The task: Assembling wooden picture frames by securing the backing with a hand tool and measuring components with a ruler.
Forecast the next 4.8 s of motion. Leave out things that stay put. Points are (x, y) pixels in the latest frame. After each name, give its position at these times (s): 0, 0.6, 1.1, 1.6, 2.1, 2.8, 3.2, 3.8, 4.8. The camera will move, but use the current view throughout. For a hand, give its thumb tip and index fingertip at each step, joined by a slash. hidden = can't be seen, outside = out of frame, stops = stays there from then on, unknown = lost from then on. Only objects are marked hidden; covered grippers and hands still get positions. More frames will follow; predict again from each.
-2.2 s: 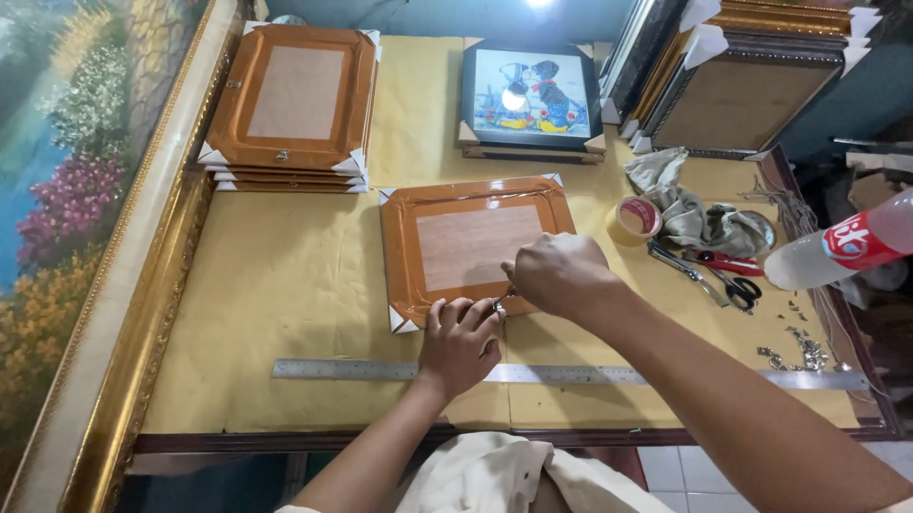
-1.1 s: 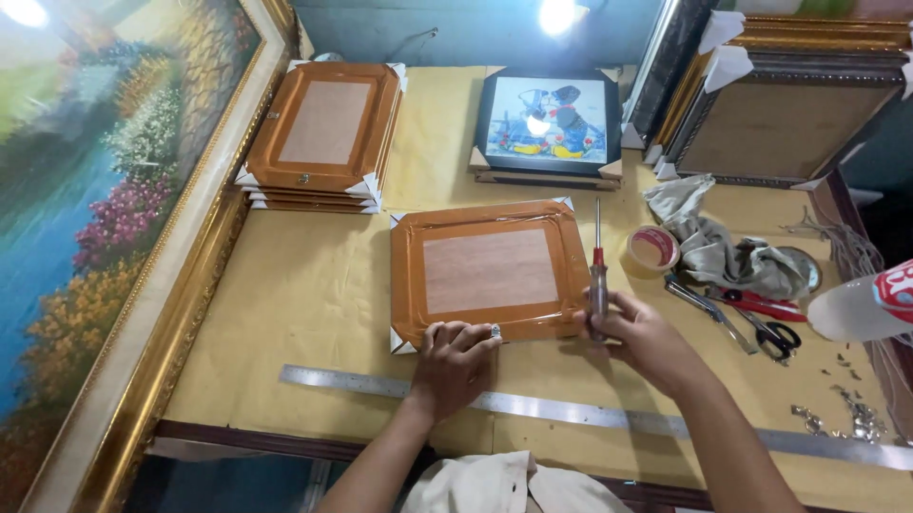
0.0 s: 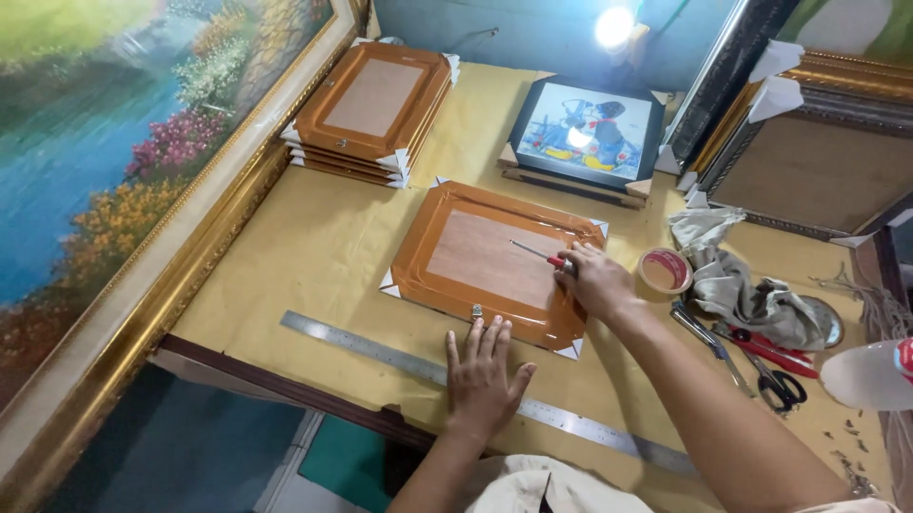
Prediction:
screwdriver with red and clear handle: (556, 262) (524, 288) (509, 298) (520, 303) (503, 308) (499, 325) (487, 327) (463, 341) (506, 368)
left hand: (532, 364)/(508, 324) (462, 338)/(443, 302) (429, 362)/(423, 300) (407, 371)/(422, 317) (410, 252)/(398, 251) (423, 267)/(414, 258) (437, 237)/(440, 230) (434, 284)/(435, 240) (416, 317)/(397, 282)
right hand: (553, 270)/(559, 255) (525, 299)/(531, 277) (501, 306)/(518, 293) (510, 313)/(527, 298) (494, 319)/(519, 299) (486, 334)/(517, 320) (477, 342)/(505, 326) (454, 354)/(477, 331) (498, 388)/(502, 364)

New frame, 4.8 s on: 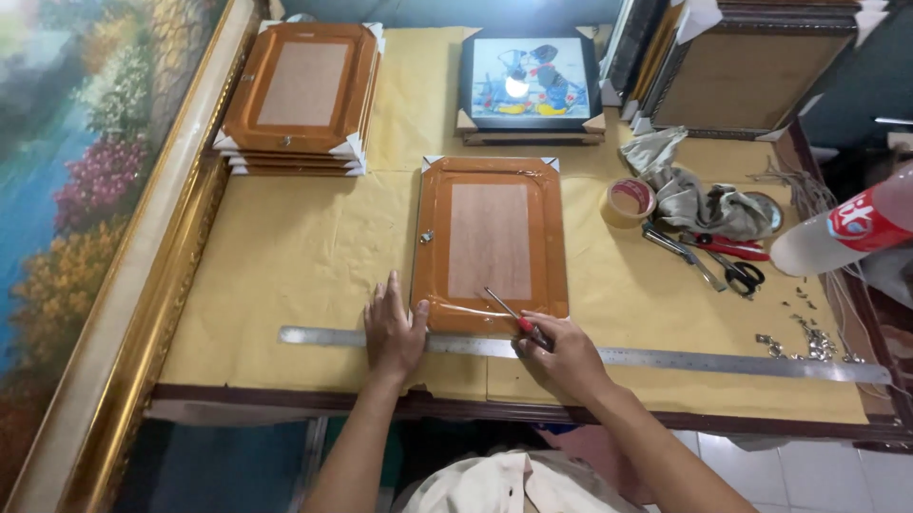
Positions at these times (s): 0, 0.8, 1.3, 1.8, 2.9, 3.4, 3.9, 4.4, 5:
screwdriver with red and clear handle: (524, 325) (527, 329) (534, 337) (563, 352) (677, 299) (679, 296) (669, 291) (667, 253) (588, 276)
long steel ruler: (573, 353) (573, 351) (570, 359) (561, 363) (673, 314) (676, 313) (684, 315) stops
left hand: (426, 302)/(395, 273) (431, 337)/(404, 305) (404, 371)/(403, 364) (415, 364)/(407, 366) (433, 309)/(396, 314) (430, 308)/(398, 315) (429, 308)/(405, 313) stops
right hand: (522, 345)/(518, 322) (534, 352)/(529, 331) (527, 361)/(531, 335) (553, 369)/(572, 377) (665, 308)/(692, 332) (670, 310)/(680, 301) (661, 303)/(677, 283) (643, 289)/(684, 243) (571, 262)/(574, 269)

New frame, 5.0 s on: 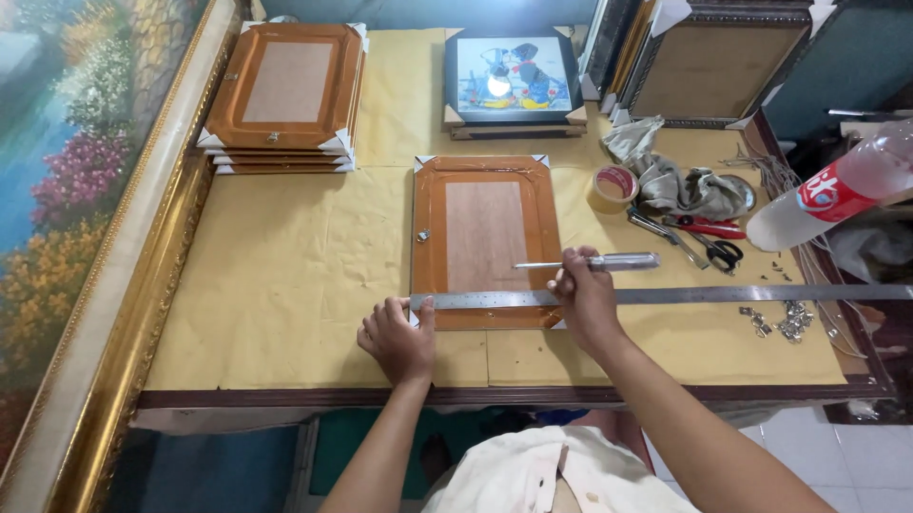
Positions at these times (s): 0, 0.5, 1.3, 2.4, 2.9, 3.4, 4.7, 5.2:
screwdriver with red and clear handle: (585, 262) (557, 285) (542, 294) (538, 309) stops
right hand: (568, 250)/(571, 255) (521, 284)/(537, 283) (511, 289)/(507, 288) (507, 312)/(522, 315) stops

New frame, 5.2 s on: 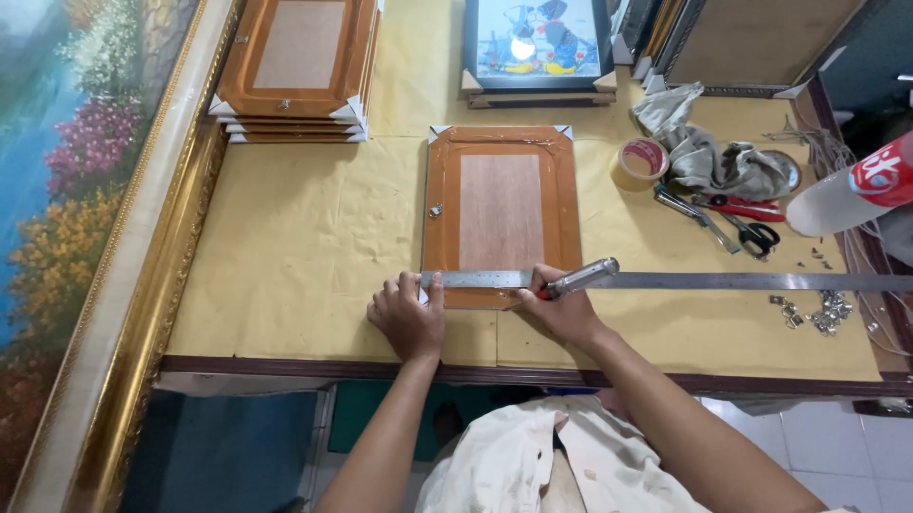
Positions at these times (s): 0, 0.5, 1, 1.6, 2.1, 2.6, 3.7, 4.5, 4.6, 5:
screwdriver with red and clear handle: (551, 291) (611, 277) (665, 277) (675, 272) (657, 289) (557, 332) (535, 342) (591, 328) (605, 328) (775, 315)
long steel ruler: (692, 281) (696, 283) (704, 283) (714, 285) (648, 300) (520, 325) (494, 329) stops
left hand: (437, 278)/(418, 285) (437, 280)/(420, 286) (433, 278)/(421, 288) (641, 291)/(635, 251) (571, 296)/(530, 290) (396, 318)/(375, 320) (373, 318)/(355, 279) (435, 307)/(454, 269) (463, 300)/(444, 245) (620, 268)/(650, 219)
right hand: (518, 292)/(531, 295) (580, 257)/(575, 259) (638, 271)/(641, 279) (650, 279)/(656, 282) (632, 294)/(646, 296) (536, 321)/(543, 325) (517, 326)/(520, 329) (573, 298)/(565, 306) (585, 300)/(577, 310) (756, 283)/(741, 284)

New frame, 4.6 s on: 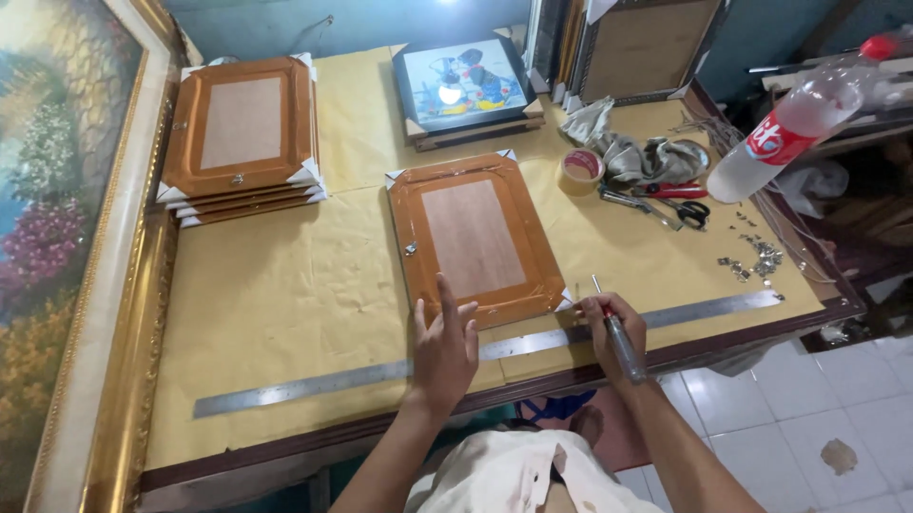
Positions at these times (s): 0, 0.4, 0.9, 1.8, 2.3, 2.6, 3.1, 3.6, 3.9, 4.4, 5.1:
screwdriver with red and clear handle: (609, 316) (746, 267) (868, 226) (781, 211) (788, 212) (825, 221) (743, 243) (618, 286) (573, 299) (543, 295) (576, 280)
small metal frame hanger: hidden hidden hidden (746, 225) (723, 228) (727, 233) (690, 251) (570, 296) (527, 310) (498, 308) (475, 319)
left hand: (472, 324)/(445, 275) (607, 259)/(624, 209) (775, 236)/(785, 229) (750, 226)/(740, 224) (722, 232)/(718, 219) (722, 236)/(720, 228) (682, 253)/(674, 253) (566, 297)/(564, 292) (525, 309)/(523, 303) (497, 309)/(494, 304) (469, 315)/(469, 312)
right hand: (584, 295)/(579, 307) (723, 244)/(710, 248) (840, 224)/(836, 203) (766, 214)/(774, 214) (761, 214)/(776, 211) (784, 222)/(812, 225) (702, 246)/(727, 245) (578, 291)/(600, 289) (532, 305)/(555, 303) (501, 300)/(525, 294) (551, 266)/(557, 280)

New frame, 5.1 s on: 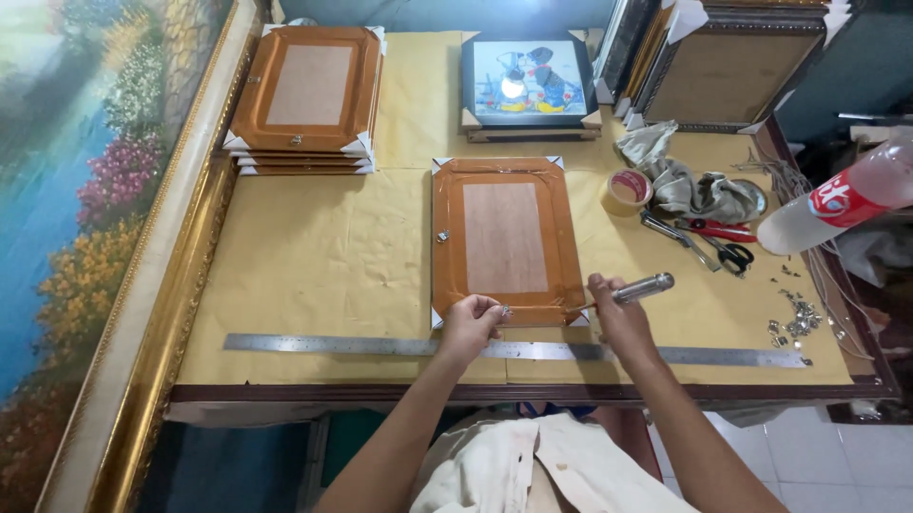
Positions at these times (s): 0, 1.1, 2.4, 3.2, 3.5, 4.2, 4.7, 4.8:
screwdriver with red and clear handle: (613, 296) (551, 294) (550, 295) (547, 299) (545, 297) (538, 299) (532, 300) (530, 301)
right hand: (592, 278)/(594, 293) (550, 302)/(548, 281) (548, 305)/(547, 284) (544, 311)/(542, 289) (543, 302)/(543, 286) (538, 299)/(539, 301) (553, 297)/(535, 307) (541, 304)/(528, 310)

